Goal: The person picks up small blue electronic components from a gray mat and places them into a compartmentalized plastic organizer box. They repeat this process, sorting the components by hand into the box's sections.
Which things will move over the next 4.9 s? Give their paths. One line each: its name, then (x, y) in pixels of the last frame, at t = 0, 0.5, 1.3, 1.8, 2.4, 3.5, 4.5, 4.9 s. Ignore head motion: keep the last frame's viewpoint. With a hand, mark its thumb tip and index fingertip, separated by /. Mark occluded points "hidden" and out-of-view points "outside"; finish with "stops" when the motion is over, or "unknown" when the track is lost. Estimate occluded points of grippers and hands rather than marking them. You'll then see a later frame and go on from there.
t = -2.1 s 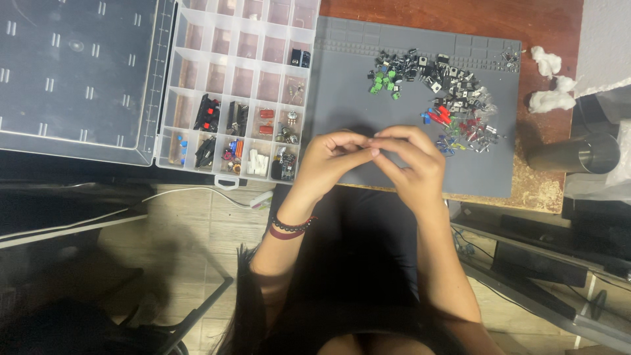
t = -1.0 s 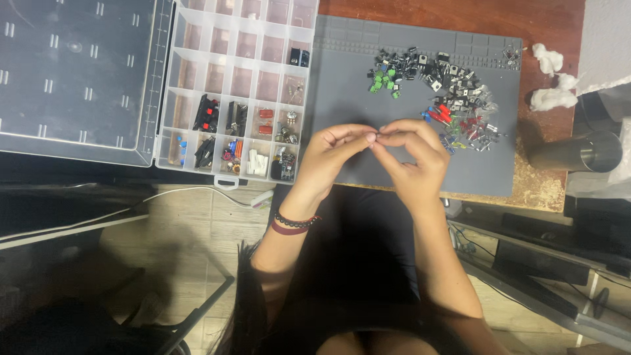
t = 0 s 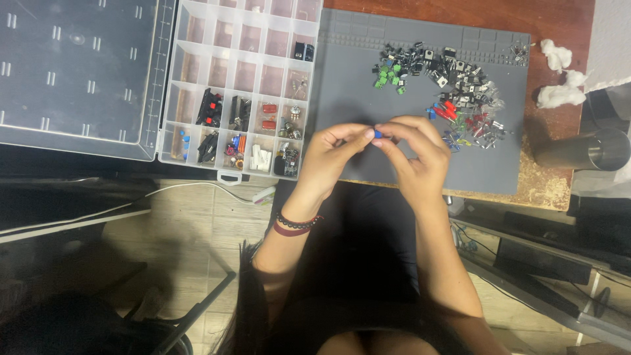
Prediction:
small blue component: (378, 134) (375, 139) (376, 134) (373, 134) (377, 131) (357, 139) (356, 139) (348, 141)
left hand: (376, 131)/(377, 125) (367, 134)/(375, 129) (375, 135)/(375, 127) (373, 131)/(376, 126) (375, 129)/(379, 124) (352, 140)/(357, 131) (354, 141)/(354, 132) (349, 140)/(351, 133)
right hand: (373, 136)/(378, 125) (367, 141)/(377, 130) (373, 136)/(378, 128) (372, 135)/(376, 127) (374, 133)/(377, 123) (346, 143)/(359, 123) (349, 137)/(350, 128) (346, 143)/(343, 134)

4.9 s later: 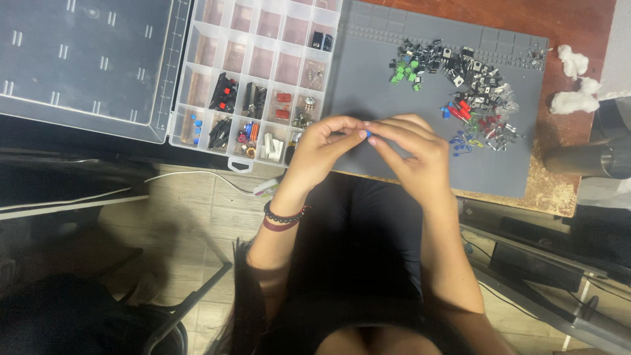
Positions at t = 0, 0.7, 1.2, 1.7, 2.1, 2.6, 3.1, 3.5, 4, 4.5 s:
small blue component: (368, 133) (370, 135) (360, 140) (190, 121) (182, 126) hidden hidden hidden hidden hidden
small blue component: (445, 111) (445, 111) (445, 111) (445, 111) (445, 111) (445, 111) (445, 111) (449, 111) (399, 128) (384, 130)
left hand: (368, 132)/(370, 126) (369, 135)/(371, 127) (362, 139)/(362, 131) (190, 121)/(185, 124) (185, 130)/(179, 132) (186, 123)/(182, 125) (356, 115)/(355, 113) (394, 131)/(394, 128) (392, 128)/(395, 124) (379, 126)/(383, 130)
right hand: (367, 135)/(365, 125) (364, 137)/(370, 125) (353, 140)/(349, 131) (370, 123)/(370, 112) (371, 127)/(373, 125) (409, 125)/(414, 125) (455, 125)/(463, 118) (448, 118)/(456, 119) (402, 127)/(406, 123) (387, 134)/(393, 119)

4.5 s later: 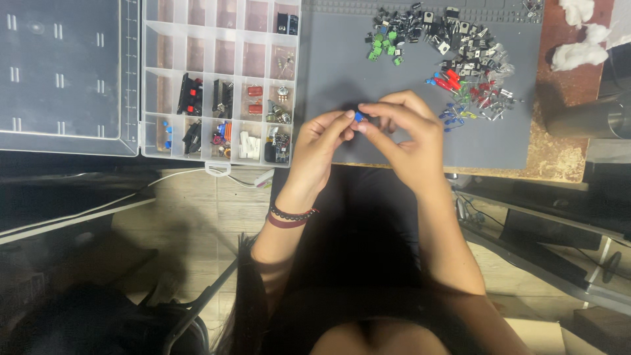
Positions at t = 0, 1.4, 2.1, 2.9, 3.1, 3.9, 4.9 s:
left hand: (353, 113)/(359, 115) (358, 128)/(360, 121) (356, 131)/(362, 124) (356, 120)/(360, 118) (361, 121)/(361, 115) (356, 121)/(364, 111) (357, 122)/(358, 118)
right hand: (359, 122)/(362, 106) (360, 123)/(356, 119) (357, 128)/(356, 122) (363, 118)/(353, 115) (364, 119)/(359, 111) (358, 120)/(353, 115) (355, 128)/(359, 119)

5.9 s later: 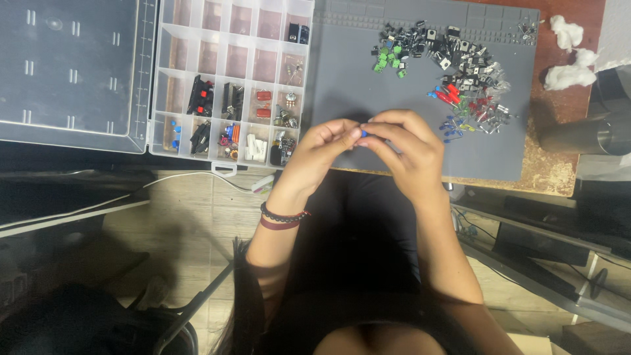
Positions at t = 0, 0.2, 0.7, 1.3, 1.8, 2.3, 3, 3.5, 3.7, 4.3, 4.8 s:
left hand: (360, 128)/(367, 130) (361, 130)/(369, 130) (367, 125)/(367, 118) (362, 129)/(362, 121) (363, 127)/(366, 123) (367, 132)/(365, 126) (371, 135)/(367, 123) (369, 131)/(370, 121) (377, 140)/(377, 121) (367, 127)/(363, 117) (365, 127)/(358, 121)
right hand: (360, 135)/(364, 125) (359, 136)/(363, 125) (371, 118)/(375, 122) (364, 120)/(363, 130) (369, 120)/(366, 133) (375, 116)/(369, 136) (376, 118)/(369, 145) (375, 122)/(369, 144) (377, 122)/(374, 155) (375, 120)/(367, 144) (374, 121)/(361, 135)

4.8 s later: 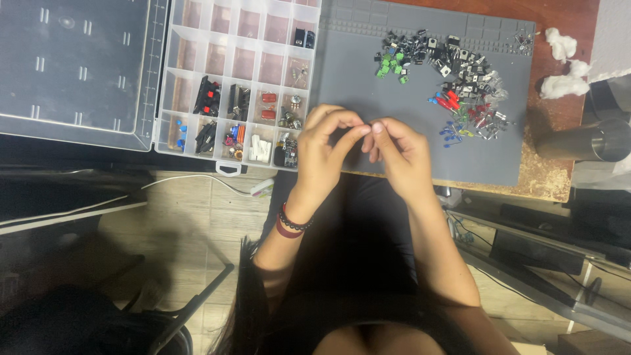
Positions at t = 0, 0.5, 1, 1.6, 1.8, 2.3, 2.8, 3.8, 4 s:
small blue component: hidden (373, 120) (372, 124) (370, 129) (371, 133) (374, 135) hidden hidden hidden
left hand: (369, 129)/(362, 123) (368, 125)/(369, 118) (371, 125)/(370, 115) (367, 127)/(372, 120) (366, 131)/(374, 125) (369, 135)/(377, 128) (376, 137)/(371, 117) (370, 136)/(374, 123) (374, 134)/(380, 122)
right hand: (377, 124)/(363, 137) (371, 126)/(372, 123) (371, 125)/(374, 117) (367, 131)/(370, 122) (366, 138)/(372, 126) (368, 137)/(372, 125) (378, 124)/(381, 127) (375, 130)/(368, 136) (377, 129)/(374, 136)

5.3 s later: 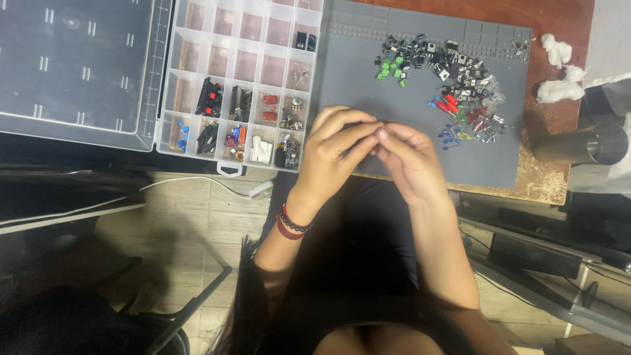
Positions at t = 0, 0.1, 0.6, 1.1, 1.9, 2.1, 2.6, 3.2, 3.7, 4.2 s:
small blue component: hidden hidden (383, 130) (381, 133) (372, 129) (368, 130) (355, 135) (226, 129) (171, 130) hidden
left hand: (379, 136)/(381, 123) (379, 137)/(381, 122) (377, 134)/(382, 124) (375, 132)/(384, 125) (369, 127)/(370, 118) (365, 132)/(366, 120) (351, 126)/(355, 122) (233, 131)/(226, 124) (179, 136)/(159, 125) (244, 111)/(232, 101)
right hand: (378, 131)/(368, 135) (378, 131)/(370, 137) (383, 128)/(369, 126) (380, 135)/(373, 136) (372, 128)/(375, 130) (366, 131)/(372, 135) (351, 138)/(356, 126) (330, 131)/(332, 125) (346, 121)/(348, 120) (445, 102)/(455, 100)

